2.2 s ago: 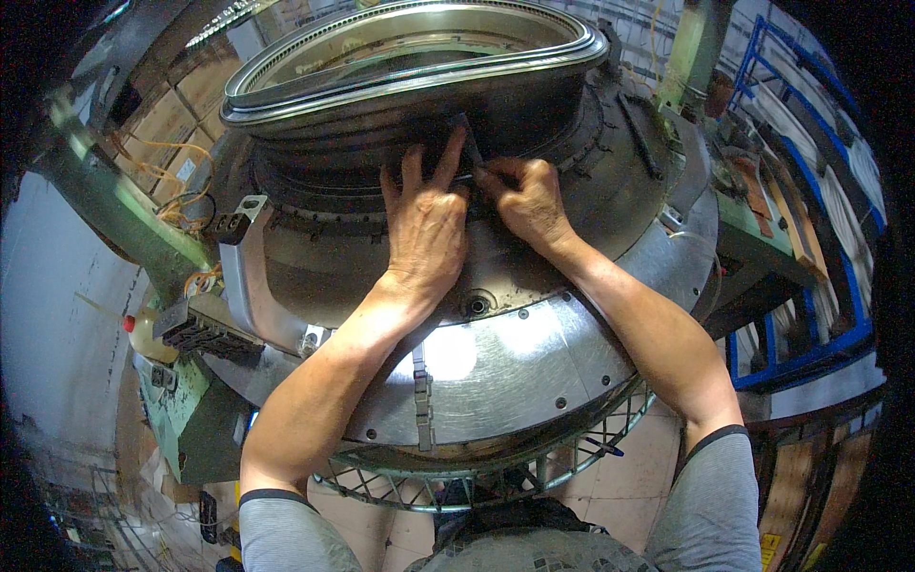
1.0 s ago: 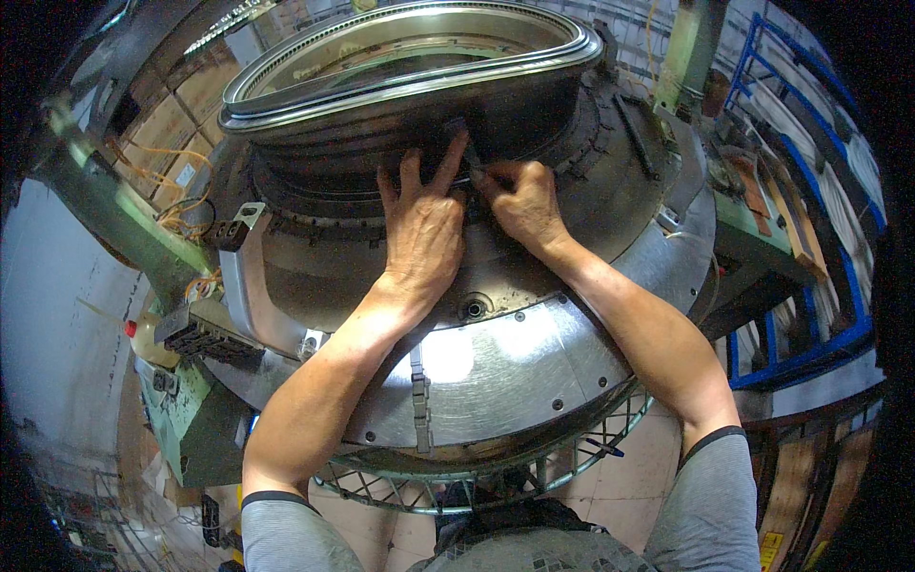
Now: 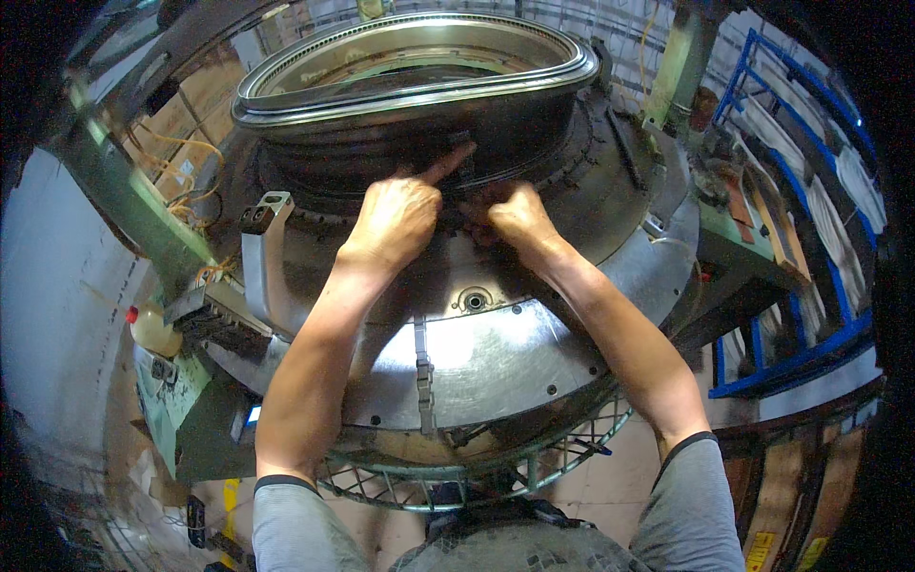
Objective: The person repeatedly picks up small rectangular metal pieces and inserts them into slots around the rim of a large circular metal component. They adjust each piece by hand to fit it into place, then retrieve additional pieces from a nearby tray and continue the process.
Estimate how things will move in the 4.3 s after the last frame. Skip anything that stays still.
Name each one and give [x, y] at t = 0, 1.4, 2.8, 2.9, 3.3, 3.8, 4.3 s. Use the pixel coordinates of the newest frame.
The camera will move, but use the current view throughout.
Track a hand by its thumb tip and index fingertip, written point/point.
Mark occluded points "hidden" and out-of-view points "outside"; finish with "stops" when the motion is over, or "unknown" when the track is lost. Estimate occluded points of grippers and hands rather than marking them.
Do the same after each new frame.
long strip of overlapping small metal pieces: [425, 376] [425, 376] [425, 376] [425, 376] [425, 376] [435, 375] [520, 283]
left hand: [421, 201]/[461, 144] [410, 170]/[412, 174] [405, 187]/[416, 179] [412, 185]/[422, 174] [423, 189]/[427, 168] [420, 306]/[409, 291] [469, 246]/[457, 220]
right hand: [467, 201]/[469, 208] [473, 149]/[493, 149] [523, 165]/[526, 160] [504, 233]/[512, 235] [425, 416]/[445, 392] [444, 416]/[449, 399] [559, 334]/[544, 302]

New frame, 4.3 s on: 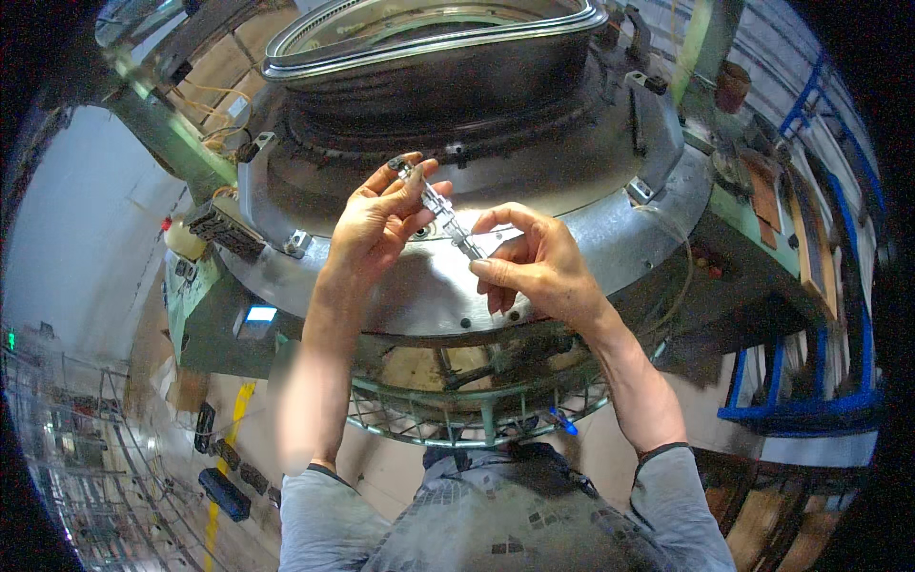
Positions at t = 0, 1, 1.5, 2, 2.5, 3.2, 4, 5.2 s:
long strip of overlapping small metal pieces: [445, 214] [470, 167] [456, 159] [427, 122] [448, 144] [450, 147] stops
left hand: [413, 180]/[415, 159] [472, 147]/[455, 99] [454, 147]/[455, 142] [427, 116]/[430, 106] [415, 143]/[427, 138] [423, 146]/[433, 140] [427, 146]/[434, 144] [428, 148]/[436, 147]
right hand: [476, 268]/[473, 238] [475, 177]/[474, 171] [466, 173]/[460, 168] [465, 124]/[466, 134] [467, 133]/[469, 133] stops

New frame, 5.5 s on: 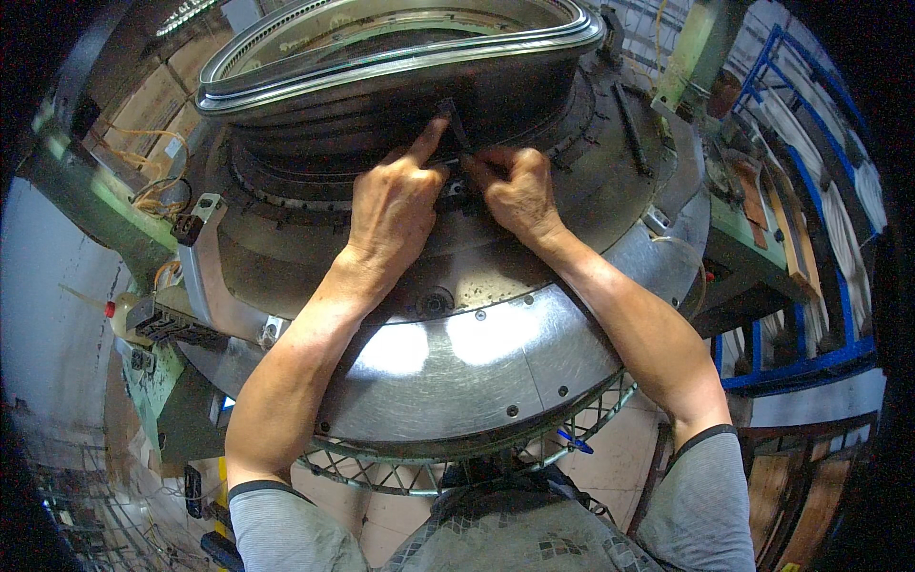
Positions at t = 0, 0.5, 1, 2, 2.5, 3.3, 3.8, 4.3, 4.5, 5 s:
long strip of overlapping small metal pieces: [453, 186] [454, 186] hidden hidden hidden [437, 148] hidden hidden hidden hidden
left hand: [418, 188]/[428, 187] [416, 182]/[455, 166] [410, 176]/[412, 174] [420, 169]/[418, 174] [409, 155]/[411, 156] [442, 146]/[437, 134] [453, 174]/[459, 141] [453, 191]/[469, 155] stops
right hand: [466, 164]/[468, 161] [466, 162]/[469, 159] [457, 163]/[462, 164] [478, 182]/[477, 182] [462, 118]/[479, 121] [445, 170]/[445, 164] [488, 171]/[479, 169] [482, 163]/[478, 160] stops

